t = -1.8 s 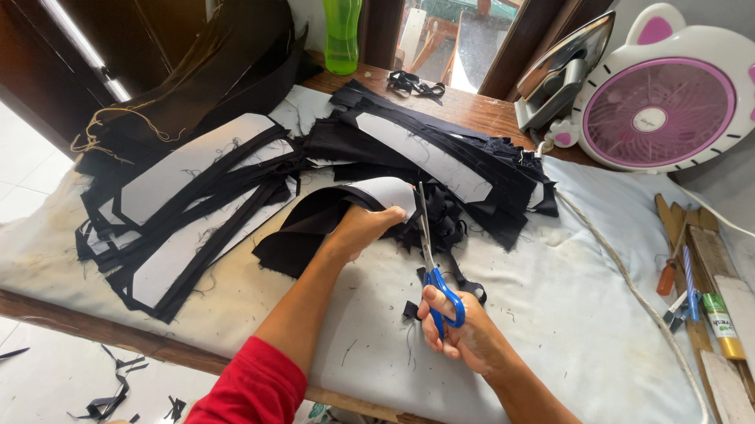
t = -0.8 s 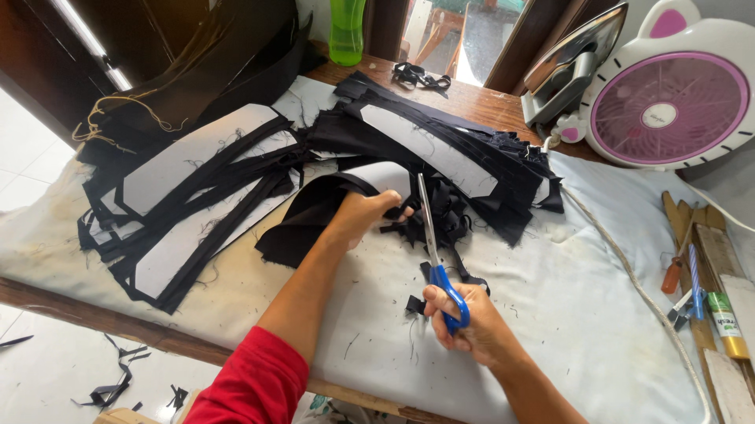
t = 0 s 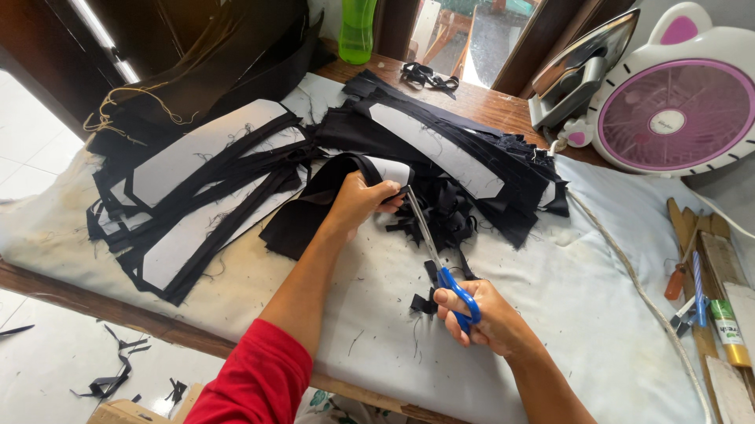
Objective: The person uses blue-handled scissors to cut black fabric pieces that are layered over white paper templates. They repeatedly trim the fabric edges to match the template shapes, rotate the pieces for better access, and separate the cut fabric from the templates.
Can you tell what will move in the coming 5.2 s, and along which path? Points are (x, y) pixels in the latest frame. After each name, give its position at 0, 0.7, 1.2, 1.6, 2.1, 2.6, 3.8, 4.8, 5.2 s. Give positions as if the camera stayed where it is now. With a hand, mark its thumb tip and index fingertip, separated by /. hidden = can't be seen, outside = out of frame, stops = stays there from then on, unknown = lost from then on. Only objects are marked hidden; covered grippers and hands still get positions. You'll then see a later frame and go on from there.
blue-handled scissors: (441, 269) (440, 269) (509, 235) (510, 233) (604, 232) (594, 224) (441, 260) (450, 255) (451, 256)
black fabric piece with white template: (344, 174) (344, 173) (416, 211) (423, 212) (458, 219) (438, 201) (384, 181) (399, 190) (400, 190)
left hand: (398, 185)/(403, 191) (396, 180)/(401, 188) (477, 252)/(476, 225) (401, 172)/(399, 167) (382, 196)/(389, 164) (415, 193)/(432, 196) (397, 184)/(418, 189) (418, 201)/(445, 219) (422, 202)/(448, 221)
right hand: (434, 292)/(445, 319) (433, 292)/(442, 315) (486, 245)/(476, 251) (482, 255)/(483, 263) (565, 235)/(564, 252) (563, 229)/(546, 235) (443, 279)/(417, 302) (451, 274)/(421, 293) (452, 274)/(420, 293)

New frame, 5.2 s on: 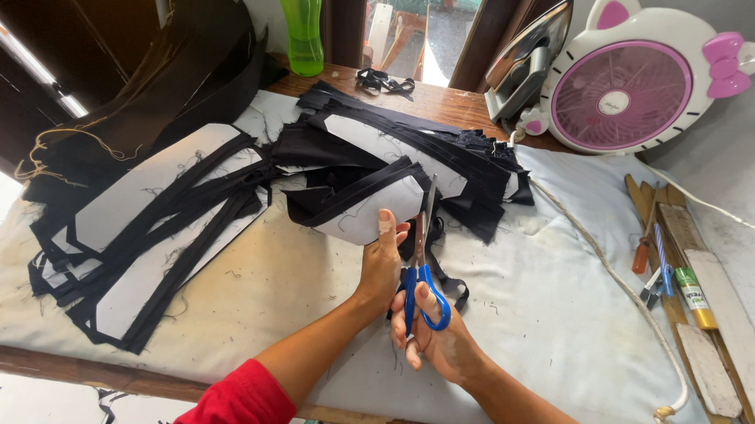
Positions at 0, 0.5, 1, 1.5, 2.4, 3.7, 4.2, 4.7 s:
black fabric piece with white template: (361, 205) (361, 205) (360, 203) (346, 199) (343, 200) (352, 203) (357, 206) (350, 199)
left hand: (383, 216)/(415, 229) (385, 216)/(418, 231) (380, 213)/(414, 229) (388, 202)/(393, 195) (388, 211)/(389, 223) (395, 221)/(398, 227) (399, 229)/(401, 242) (386, 220)/(400, 228)
right hand: (422, 284)/(394, 307) (416, 286)/(394, 311) (406, 290)/(399, 318) (403, 298)/(395, 325) (408, 288)/(404, 316) (422, 283)/(398, 305) (419, 281)/(406, 308) (412, 284)/(411, 312)

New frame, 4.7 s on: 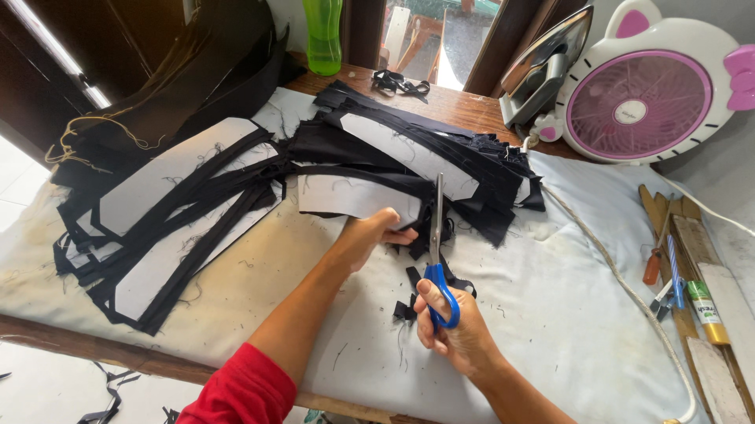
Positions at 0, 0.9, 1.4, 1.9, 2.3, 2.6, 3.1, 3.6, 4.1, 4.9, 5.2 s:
blue-handled scissors: (434, 265) (416, 277) (418, 280) (425, 274) (432, 264) (436, 262) (476, 236) (510, 226) (507, 223) (511, 223) (491, 226)
black fabric piece with white template: (365, 196) (315, 178) (316, 177) (314, 178) (275, 115) (200, 152) (173, 172) (173, 180) stops
black fabric piece with white template: (412, 153) (412, 153) (412, 153) (412, 153) (412, 153) (412, 153) (412, 153) (412, 153) (421, 151) (438, 135) (419, 124)
left hand: (398, 218)/(411, 227) (349, 197)/(364, 199) (350, 193)/(356, 202) (348, 200)/(358, 210) (300, 140)/(290, 131) (200, 169)/(196, 144) (117, 210)/(104, 205) (378, 163)/(381, 156) (401, 146)/(390, 149) (433, 130)/(427, 134) (371, 118)/(358, 125)
right hand: (421, 282)/(419, 310) (418, 307)/(436, 332) (414, 312)/(434, 328) (419, 300)/(433, 322) (423, 285)/(435, 309) (426, 285)/(435, 309) (459, 249)/(457, 273) (484, 231)/(482, 253) (477, 228)/(476, 252) (481, 226)/(479, 251) (466, 234)/(464, 255)

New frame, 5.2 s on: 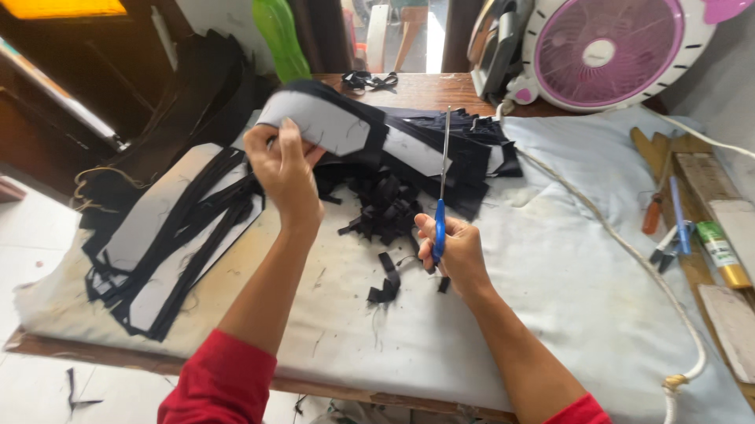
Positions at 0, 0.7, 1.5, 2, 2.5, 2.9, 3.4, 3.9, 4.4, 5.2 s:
blue-handled scissors: (441, 203) (389, 242) (392, 241) (390, 241) (392, 245) (391, 247) (381, 249) (385, 247) (383, 250) (388, 244)
black fabric piece with white template: (321, 120) (310, 204) (325, 220) (324, 220) (325, 220) (323, 219) (299, 201) (296, 205) (291, 204) (300, 204)
left hand: (284, 124)/(278, 132) (325, 190)/(362, 197) (361, 203)/(389, 214) (361, 203)/(385, 212) (359, 199)/(383, 209) (355, 196)/(383, 215) (352, 186)/(365, 187) (355, 196)/(369, 199) (351, 194)/(363, 203) (366, 205)/(372, 215)
right hand: (416, 215)/(421, 236) (381, 263)/(374, 283) (388, 257)/(376, 282) (383, 258)/(376, 283) (379, 262)/(378, 289) (377, 266)/(381, 292) (374, 269)/(373, 296) (377, 265)/(378, 291) (370, 272)/(380, 299) (382, 260)/(379, 287)

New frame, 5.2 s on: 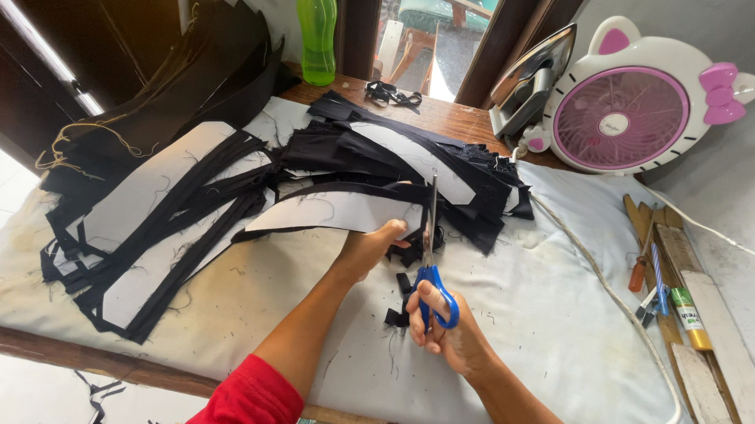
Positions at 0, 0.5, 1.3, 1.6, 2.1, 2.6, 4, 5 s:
blue-handled scissors: (427, 267) (429, 268) (436, 267) (418, 278) (419, 281) (430, 269) (536, 244) (508, 243)
black fabric piece with white template: (336, 210) (338, 209) (310, 189) (293, 176) (303, 176) (309, 174) (396, 268) (401, 227)
left hand: (405, 223)/(406, 234) (409, 226)/(405, 239) (375, 203)/(380, 205) (360, 190)/(364, 197) (362, 194)/(371, 203) (361, 197)/(356, 201) (415, 259)/(446, 235) (428, 252)/(445, 211)
right hand: (422, 283)/(409, 310) (419, 283)/(414, 313) (432, 292)/(428, 315) (415, 306)/(427, 327) (412, 307)/(424, 319) (422, 294)/(427, 314) (521, 236)/(502, 255) (463, 255)/(469, 252)

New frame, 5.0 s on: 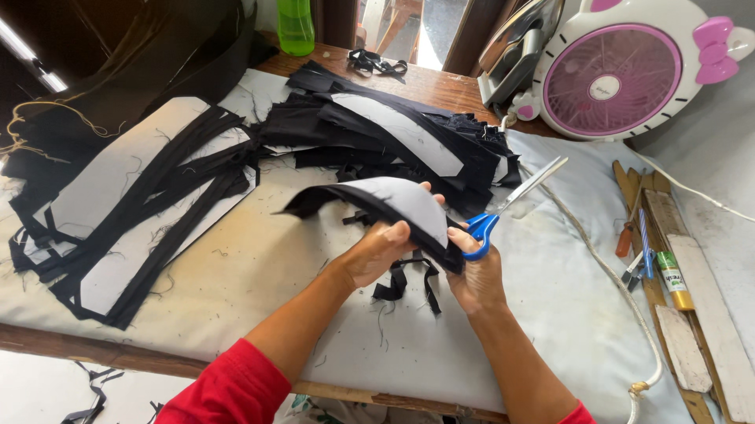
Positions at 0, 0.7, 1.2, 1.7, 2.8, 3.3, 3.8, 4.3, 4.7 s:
blue-handled scissors: (493, 214) (404, 244) (407, 242) (407, 243) (408, 241) (405, 243) stops
black fabric piece with white template: (383, 203) (287, 177) (299, 186) (297, 188) (299, 189) (294, 172) stops
left hand: (409, 226)/(428, 184) (337, 159)/(340, 156) (349, 167)/(349, 147) (345, 168)/(356, 161) (353, 169)/(360, 159) (346, 165)/(344, 162) (351, 178)/(351, 175) stops
right hand: (448, 229)/(455, 225) (404, 271)/(397, 290) (404, 266)/(402, 286) (397, 268)/(404, 290) stops

